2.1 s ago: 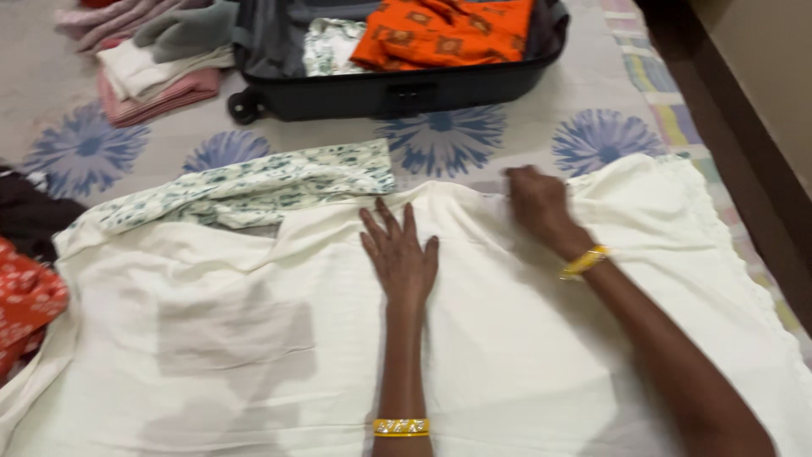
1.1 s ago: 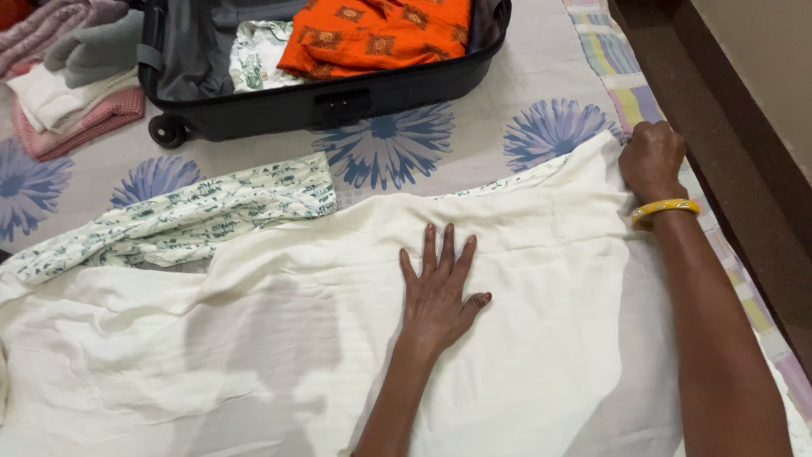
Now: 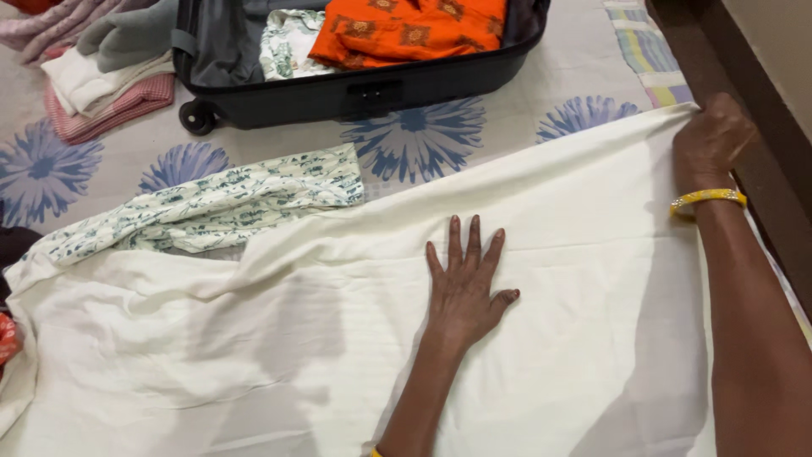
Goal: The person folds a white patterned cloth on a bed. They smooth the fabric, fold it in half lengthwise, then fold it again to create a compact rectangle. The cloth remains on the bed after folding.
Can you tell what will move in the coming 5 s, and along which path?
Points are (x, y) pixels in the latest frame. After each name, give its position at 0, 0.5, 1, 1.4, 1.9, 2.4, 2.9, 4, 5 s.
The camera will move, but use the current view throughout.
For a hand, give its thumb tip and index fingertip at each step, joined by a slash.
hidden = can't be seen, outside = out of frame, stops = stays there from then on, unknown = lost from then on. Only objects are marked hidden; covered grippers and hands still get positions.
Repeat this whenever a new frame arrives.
white tunic with green patterned sleeves: (374, 349) (381, 346) (382, 371) (376, 368) (355, 372) (354, 372) (333, 363) (363, 390) (354, 355)
left hand: (520, 293)/(499, 231) (493, 269)/(482, 225) (416, 235)/(408, 212) (252, 218)/(223, 189) (200, 186)/(171, 156) (224, 275)/(233, 260) (197, 222)/(200, 214) (269, 286)/(276, 276) (264, 195)/(265, 196)
right hand: (705, 115)/(696, 122) (505, 236)/(498, 215) (450, 229)/(460, 197) (445, 226)/(447, 210) (377, 252)/(376, 233) (384, 248)/(380, 231) (365, 260)/(362, 238) stops

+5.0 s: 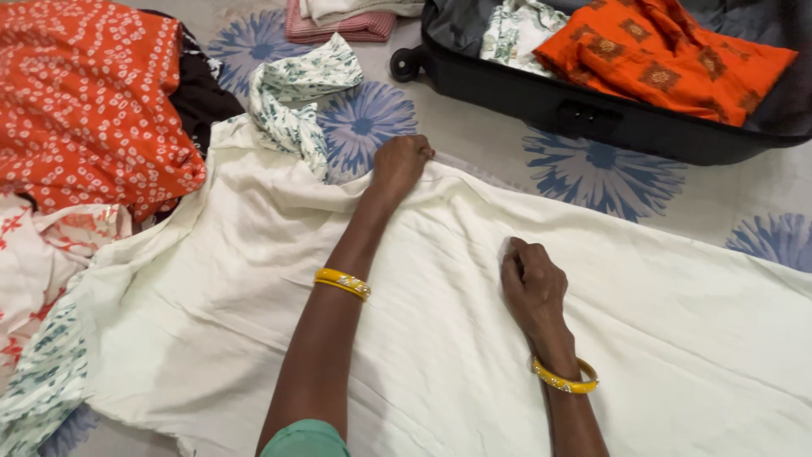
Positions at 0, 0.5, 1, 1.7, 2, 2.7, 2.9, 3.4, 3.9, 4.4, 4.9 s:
white tunic with green patterned sleeves: (444, 336) (496, 351) (506, 405) outside outside outside outside outside outside outside outside
left hand: (433, 152)/(432, 153) (366, 416)/(371, 352) (336, 451)/(337, 422) outside outside outside outside outside outside outside outside
right hand: (509, 259)/(511, 243) (551, 254)/(550, 243) (482, 386)/(483, 382) outside outside outside outside outside outside outside outside

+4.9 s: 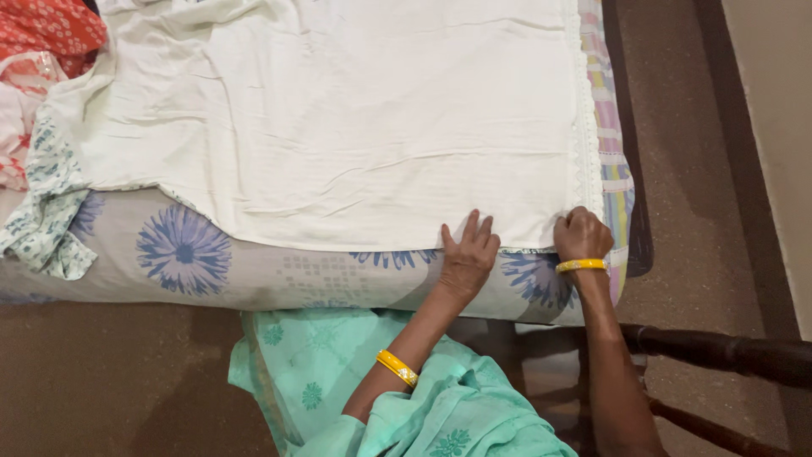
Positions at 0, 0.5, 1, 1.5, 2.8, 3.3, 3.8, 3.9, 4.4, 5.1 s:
white tunic with green patterned sleeves: (343, 108) (329, 107) (355, 127) (336, 134) (210, 93) (204, 97) (205, 103) (216, 106) (219, 99) (311, 115)
left hand: (488, 244)/(487, 242) (499, 261)/(495, 259) (396, 232)/(368, 199) (273, 242)/(244, 216) (11, 184)/(27, 180) (22, 193)/(37, 189) (23, 217)/(30, 217) (26, 218)/(29, 220) (32, 218)/(33, 218) (113, 192)/(60, 204)
right hand: (562, 219)/(568, 224) (573, 224)/(579, 224) (472, 221)/(481, 204) (282, 235)/(275, 224) (62, 128)/(63, 126) (37, 101)/(39, 98) (30, 109)/(23, 98) (24, 110)/(24, 103) (82, 168)/(55, 142) (154, 231)/(139, 209)

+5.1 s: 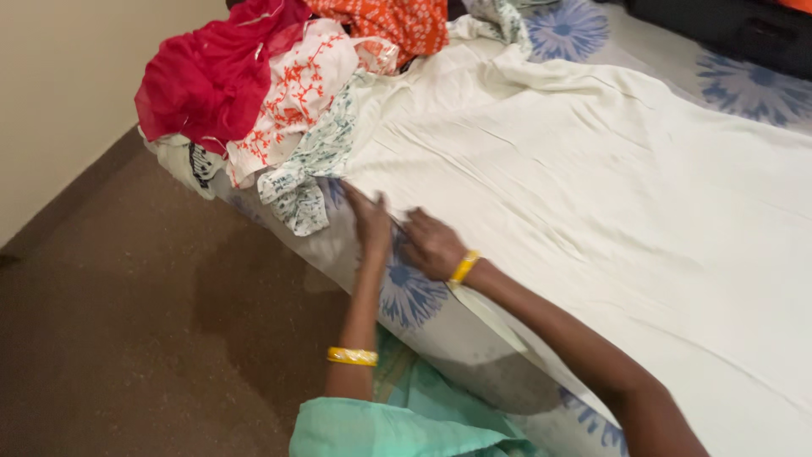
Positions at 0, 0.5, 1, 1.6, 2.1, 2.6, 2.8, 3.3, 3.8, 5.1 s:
white tunic with green patterned sleeves: (622, 222) (663, 263) (667, 242) (660, 235) (627, 245) (673, 258) stops
left hand: (383, 189)/(340, 179) (530, 279)/(518, 239) (620, 335)/(616, 285) (686, 410)/(697, 354) (686, 394)/(701, 344) (685, 344)/(673, 309) (631, 280)/(622, 246) (508, 285)/(499, 260) (667, 315)/(665, 266) (740, 301)/(737, 251)
right hand: (407, 247)/(406, 222) (541, 356)/(544, 320) (708, 379)/(729, 357) outside (761, 336)/(780, 316) (753, 347)/(765, 331) (558, 395)/(548, 378) outside (517, 407)/(491, 377) (743, 250)/(751, 231)

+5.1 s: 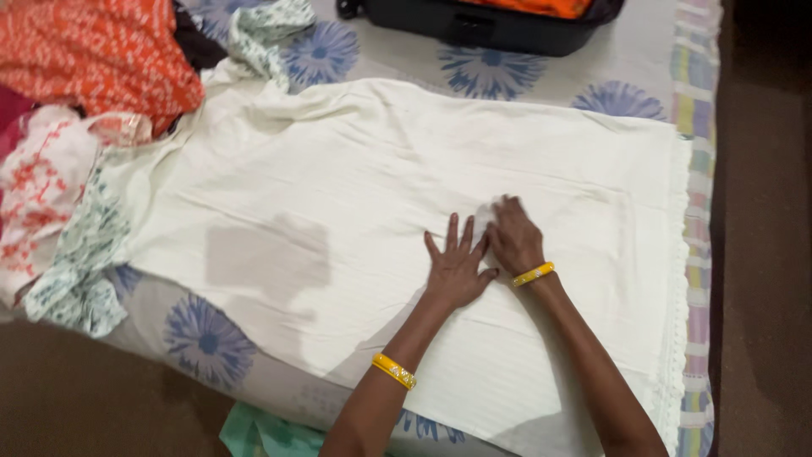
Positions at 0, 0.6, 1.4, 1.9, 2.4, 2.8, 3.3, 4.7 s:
left hand: (496, 275)/(486, 231) (499, 272)/(490, 226) (437, 163)/(420, 126) (331, 146)/(314, 109) (326, 142)/(311, 109) (321, 138)/(313, 103) (313, 145)/(306, 109) (328, 140)/(314, 114)
right hand: (498, 225)/(502, 207) (534, 183)/(539, 168) (521, 175)/(525, 168) (540, 187)/(549, 174) (342, 75)/(346, 75) (342, 13)/(343, 9) (326, 3)/outside (34, 71)/(43, 67)

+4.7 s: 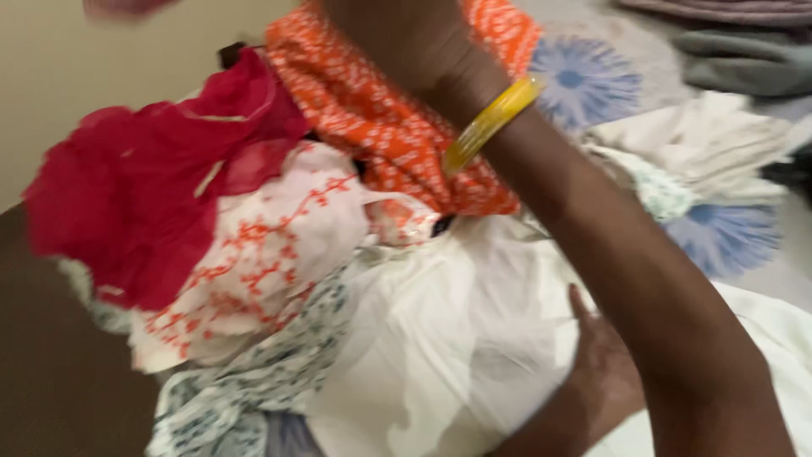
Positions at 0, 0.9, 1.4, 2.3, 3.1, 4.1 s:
left hand: (679, 364)/(666, 302) (688, 352)/(683, 286) outside outside unknown
right hand: (354, 106)/(364, 102) outside outside outside unknown

